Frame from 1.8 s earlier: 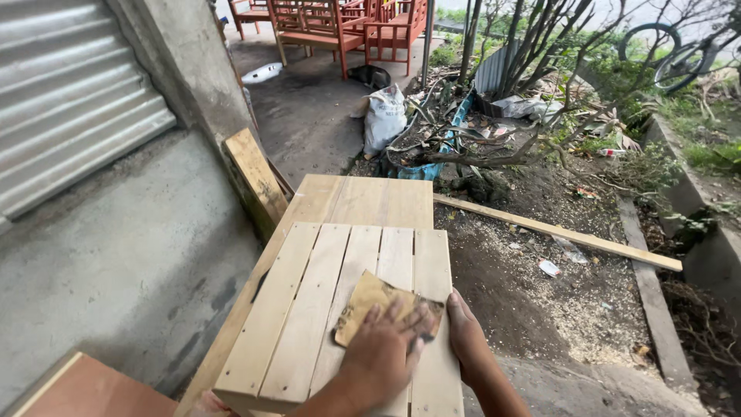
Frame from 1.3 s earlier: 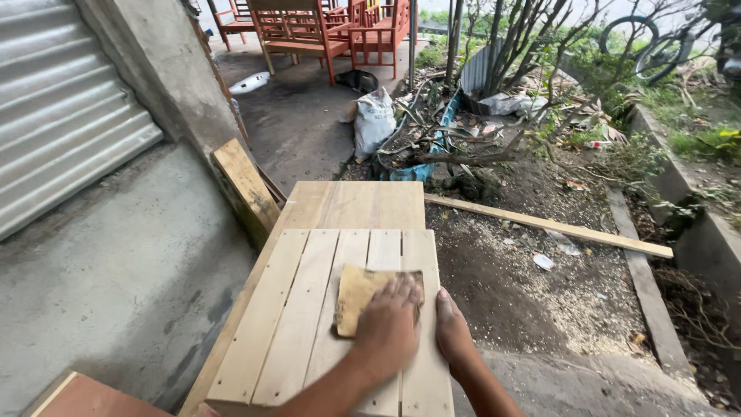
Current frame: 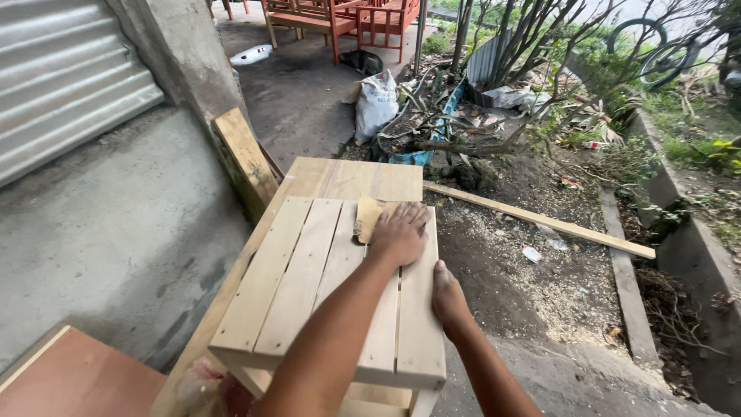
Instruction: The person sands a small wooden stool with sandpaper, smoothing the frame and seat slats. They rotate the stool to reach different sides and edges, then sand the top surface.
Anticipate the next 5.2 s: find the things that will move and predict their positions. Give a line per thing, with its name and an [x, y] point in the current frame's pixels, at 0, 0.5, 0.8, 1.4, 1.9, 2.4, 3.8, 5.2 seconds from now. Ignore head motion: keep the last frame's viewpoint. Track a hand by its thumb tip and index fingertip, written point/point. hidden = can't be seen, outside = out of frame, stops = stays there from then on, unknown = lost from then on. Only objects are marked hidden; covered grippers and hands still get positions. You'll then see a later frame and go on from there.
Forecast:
small slatted wooden stool: [340, 295] [347, 271] [353, 269] [356, 265] [384, 258] [395, 258] [376, 265] [370, 259]
tan sandpaper sheet: [388, 222] [353, 282] [261, 275] [245, 274] [281, 273] [302, 270] [358, 298] [285, 283]
left hand: [427, 230]/[429, 206] [390, 303]/[399, 271] [307, 269]/[305, 241] [287, 260]/[286, 238] [316, 271]/[318, 247] [339, 271]/[339, 245] [400, 311]/[402, 285] [317, 325]/[337, 307]
right hand: [441, 262]/[421, 270] [438, 234]/[419, 250] [408, 262]/[423, 240] [445, 270]/[439, 246] [470, 259]/[471, 252] [425, 323]/[459, 278] [422, 341]/[431, 299] [439, 329]/[460, 290]

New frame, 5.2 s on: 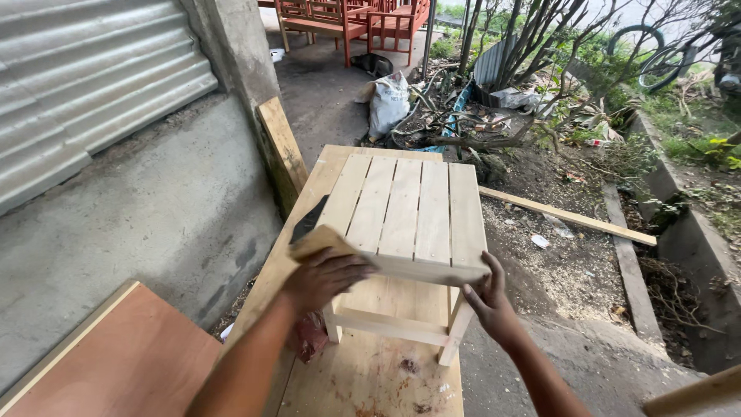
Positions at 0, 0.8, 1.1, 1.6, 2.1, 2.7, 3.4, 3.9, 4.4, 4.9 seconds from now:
small slatted wooden stool: [401, 229] [400, 230] [404, 233] [406, 231] [409, 232] [404, 239] [390, 247] [414, 252] [428, 253] [423, 251]
tan sandpaper sheet: [326, 248] [431, 242] [360, 225] [328, 212] [329, 214] [333, 209] [333, 234] [366, 190] [373, 208] [367, 221]
left hand: [355, 286]/[373, 269] [459, 251]/[453, 244] [382, 223]/[373, 221] [346, 216]/[336, 200] [347, 219]/[343, 209] [361, 204]/[360, 190] [372, 240]/[367, 231] [400, 192]/[399, 182] [409, 215]/[409, 208] [402, 226]/[406, 216]
right hand: [465, 288]/[482, 256] [488, 262]/[487, 257] [475, 256]/[484, 251] [465, 243]/[472, 233] [444, 238]/[444, 215] [443, 240]/[441, 219] [432, 244]/[437, 221] [417, 261]/[431, 234] [431, 256]/[445, 231] [428, 257]/[442, 232]

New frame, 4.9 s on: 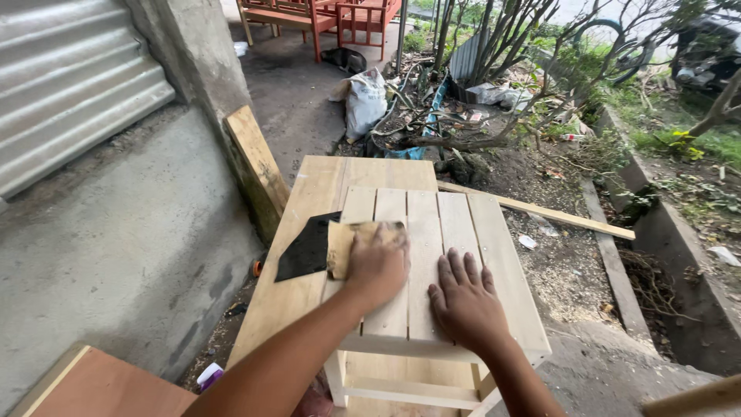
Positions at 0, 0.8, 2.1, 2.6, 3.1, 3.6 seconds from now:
small slatted wooden stool: [428, 278] [417, 280] [432, 288] [436, 286] [441, 289] [444, 288]
tan sandpaper sheet: [364, 248] [362, 276] [364, 239] [355, 206] [360, 210] [357, 249]
left hand: [404, 253]/[406, 239] [405, 292]/[411, 277] [400, 251]/[394, 248] [393, 216]/[396, 194] [391, 219]/[400, 205] [382, 267]/[391, 244]
right hand: [435, 286]/[446, 255] [427, 288]/[440, 257] [448, 292]/[455, 263] [453, 294]/[461, 263] stops

